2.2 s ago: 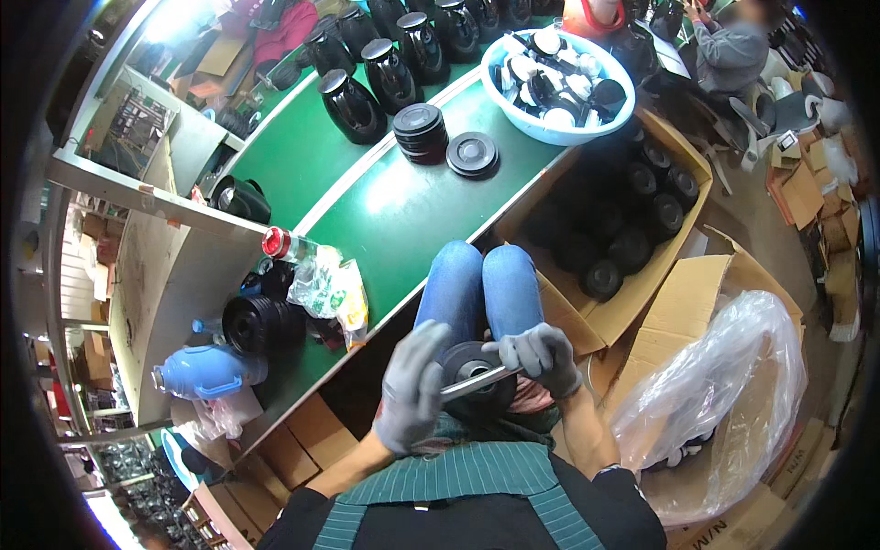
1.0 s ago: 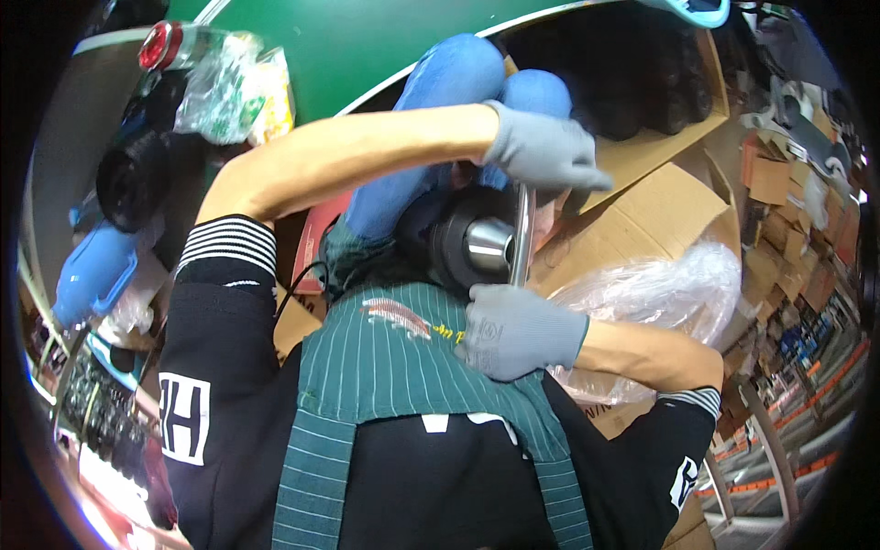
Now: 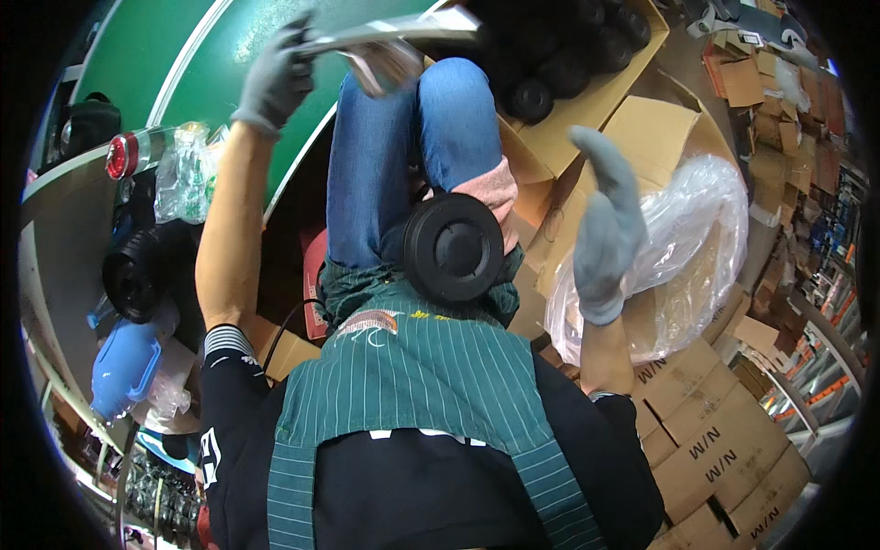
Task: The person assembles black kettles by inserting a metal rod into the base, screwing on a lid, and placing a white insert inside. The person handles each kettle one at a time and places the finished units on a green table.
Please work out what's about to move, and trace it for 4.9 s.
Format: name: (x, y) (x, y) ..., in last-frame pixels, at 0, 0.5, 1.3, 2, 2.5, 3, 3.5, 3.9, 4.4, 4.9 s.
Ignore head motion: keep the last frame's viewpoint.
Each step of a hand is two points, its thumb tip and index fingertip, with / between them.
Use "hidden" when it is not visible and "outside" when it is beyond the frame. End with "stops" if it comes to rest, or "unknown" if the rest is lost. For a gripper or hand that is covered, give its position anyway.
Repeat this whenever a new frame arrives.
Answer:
black kettle: (451, 250) (453, 250) (447, 245) (430, 246) (418, 253) (395, 220) (389, 234) (420, 231) (467, 185) (357, 143)
metal T-handle wrench: (385, 44) (259, 66) (434, 194) (400, 199) (415, 212) (411, 193) (419, 183) (260, 50) (236, 69) (235, 67)
left hand: (300, 30)/(314, 11) (238, 96)/(270, 87) (379, 229)/(360, 220) (395, 214)/(351, 227) (390, 155)/(360, 177) (423, 114)/(413, 158) (452, 114)/(430, 141) (272, 67)/(272, 90) (270, 102)/(228, 82) (365, 203)/(353, 188)
right hand: (593, 192)/(587, 137) (442, 304)/(487, 179) (504, 100)/(449, 82) (463, 100)/(407, 107) (503, 239)/(494, 267) (478, 305)/(502, 283) (438, 317)/(444, 289) (439, 276)/(441, 185) (496, 197)/(519, 137) outside

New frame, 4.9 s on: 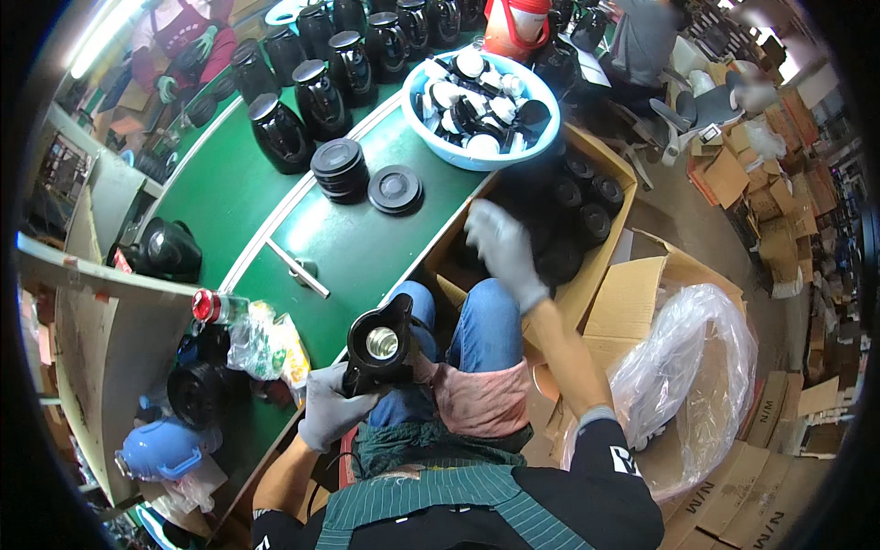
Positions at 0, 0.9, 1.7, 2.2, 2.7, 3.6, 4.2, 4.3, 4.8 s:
black kettle: (382, 351) (389, 330) (400, 348) (397, 346) (377, 352) (383, 332) (404, 344) (408, 350) (389, 368)
black and white stopper lid: hidden (432, 338) (491, 344) (455, 328) (393, 288) (402, 281) (439, 292) (454, 293) (456, 379)
left hand: (389, 388)/(381, 378) (401, 375)/(385, 373) (394, 390)/(388, 383) (386, 389)/(368, 370) (405, 372)/(380, 342) (395, 355)/(380, 347) (394, 385)/(370, 359) (407, 391)/(378, 381) (419, 406)/(396, 395)
right hand: (470, 221)/(470, 212) (448, 340)/(434, 298) (482, 378)/(497, 310) (437, 378)/(480, 280) (363, 314)/(410, 260) (378, 297)/(420, 254) (411, 318)/(463, 258) (439, 324)/(475, 261) (463, 395)/(454, 353)

